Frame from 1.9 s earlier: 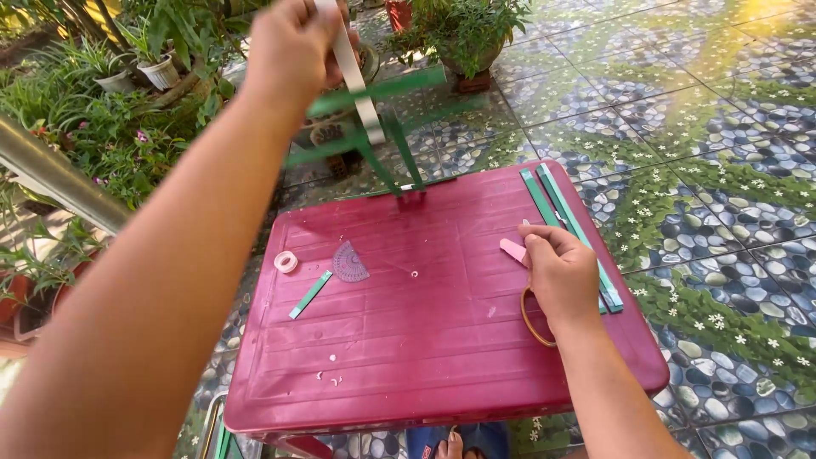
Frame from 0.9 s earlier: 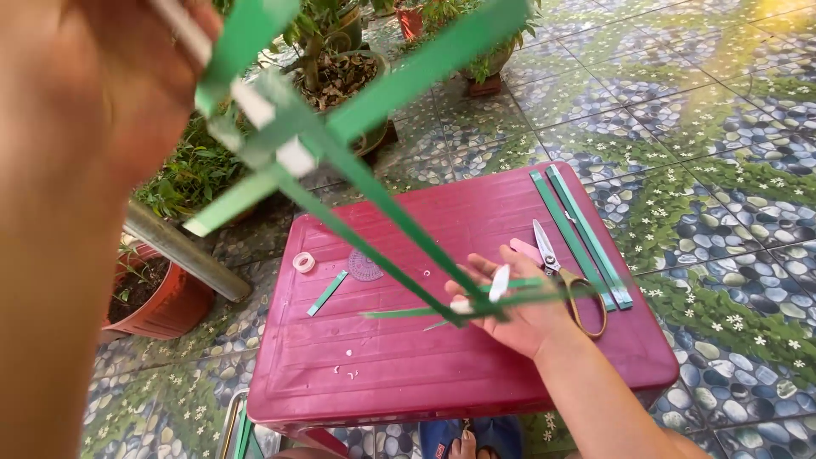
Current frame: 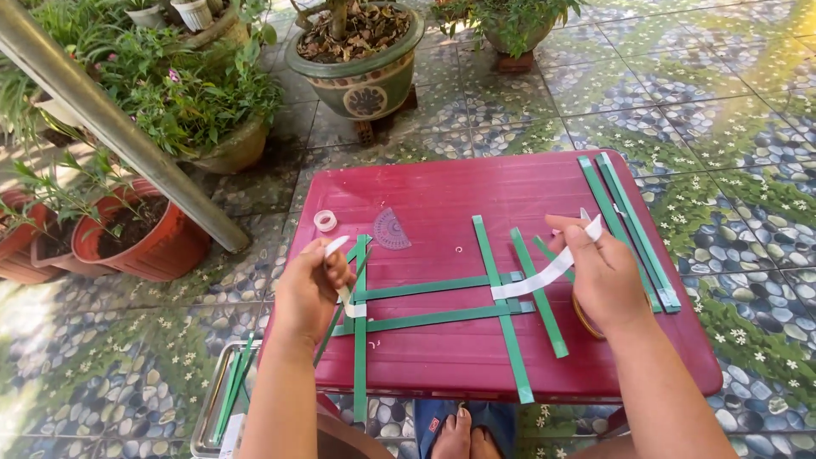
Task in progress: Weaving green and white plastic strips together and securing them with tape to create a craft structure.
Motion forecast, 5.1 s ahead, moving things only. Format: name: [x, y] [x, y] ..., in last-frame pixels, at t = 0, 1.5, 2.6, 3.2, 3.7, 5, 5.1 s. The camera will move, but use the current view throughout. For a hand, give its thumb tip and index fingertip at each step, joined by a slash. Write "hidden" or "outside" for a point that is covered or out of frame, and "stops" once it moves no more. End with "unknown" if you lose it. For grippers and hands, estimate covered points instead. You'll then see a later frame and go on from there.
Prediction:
woven green and white plastic strip structure: [433, 301] [418, 296] [441, 306] [433, 304] [427, 308] [412, 292] [412, 296]
left hand: [321, 251]/[327, 262] [345, 252]/[351, 247] [430, 276]/[429, 279] [430, 275]/[430, 280] [429, 278]/[429, 278] [422, 236]/[421, 242] [415, 232]/[414, 240]
right hand: [572, 230]/[546, 223] [523, 247]/[503, 254] [488, 245]/[470, 248] [468, 248]/[447, 254] [464, 259]/[443, 262] [548, 230]/[536, 220] [547, 230]/[533, 221]

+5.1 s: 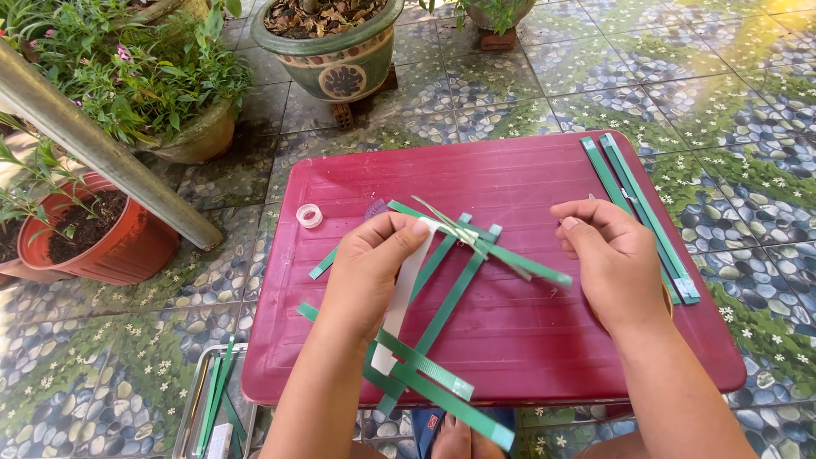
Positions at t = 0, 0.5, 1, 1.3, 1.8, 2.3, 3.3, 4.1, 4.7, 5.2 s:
woven green and white plastic strip structure: [425, 303] [426, 285] [433, 285] [432, 288] [435, 284] [432, 283] [435, 285] stops
left hand: [425, 229]/[424, 238] [415, 217]/[416, 228] [423, 218]/[424, 230] [425, 218]/[425, 229] [426, 218]/[427, 232] [426, 218]/[427, 233] [431, 222]/[431, 235] [432, 228]/[431, 240] stops
right hand: [572, 221]/[555, 211] [508, 266]/[496, 257] [472, 333]/[470, 307] [479, 334]/[476, 330] [483, 329]/[485, 332] [522, 270]/[514, 274] [518, 284]/[511, 280] [537, 268]/[533, 254] stops

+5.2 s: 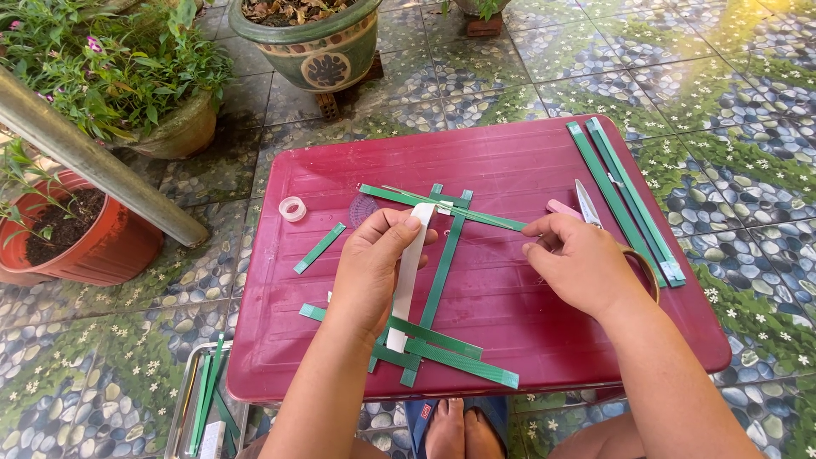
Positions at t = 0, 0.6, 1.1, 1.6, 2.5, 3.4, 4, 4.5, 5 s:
right hand: [527, 252]/[523, 239] [527, 252]/[522, 239] [534, 249]/[529, 230] [471, 336]/[467, 327] [516, 250]/[508, 229] [527, 248]/[518, 231] [525, 252]/[519, 235] [522, 260]/[518, 240] [520, 262]/[518, 242]

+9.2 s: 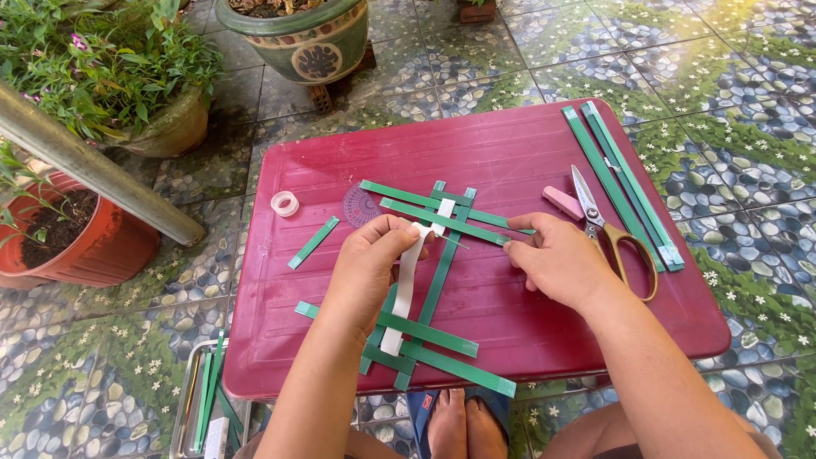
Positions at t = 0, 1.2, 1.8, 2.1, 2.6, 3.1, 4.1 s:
right hand: [513, 252]/[511, 229] [522, 251]/[512, 223] [533, 251]/[519, 221] stops

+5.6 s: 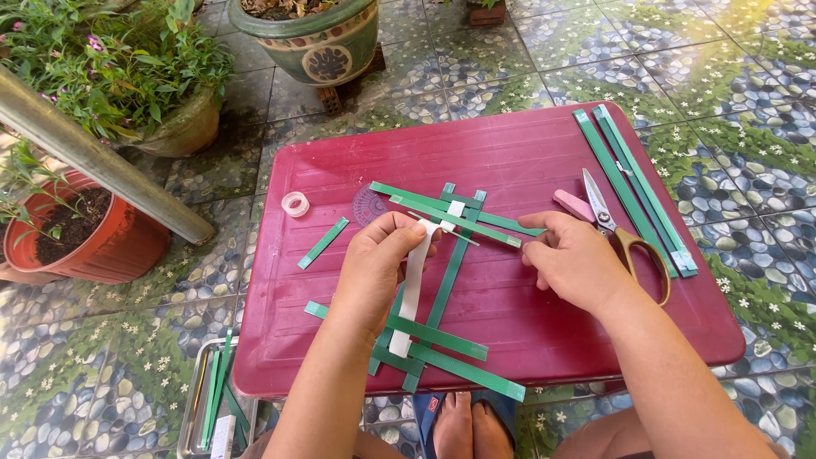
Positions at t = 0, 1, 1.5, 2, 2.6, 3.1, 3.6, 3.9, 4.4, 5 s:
woven green and white plastic strip structure: [423, 287] [422, 285] [423, 285] [422, 286] [420, 284] [421, 280] [426, 275] [430, 279] [435, 274] [434, 271]
left hand: [422, 233]/[422, 240] [422, 229]/[423, 239] [421, 230]/[422, 239] [420, 229]/[419, 236] [424, 224]/[424, 232] [429, 222]/[427, 233] [415, 309]/[411, 294] [391, 358]/[392, 321] [401, 348]/[409, 320] [401, 338]/[410, 322]
right hand: [533, 252]/[522, 227] [531, 251]/[517, 225] [530, 249]/[517, 222] [528, 251]/[513, 226] [478, 288]/[463, 281] [422, 332]/[419, 314] [414, 343]/[421, 345] [422, 333]/[413, 328] [428, 326]/[422, 323] [446, 350]/[444, 326]

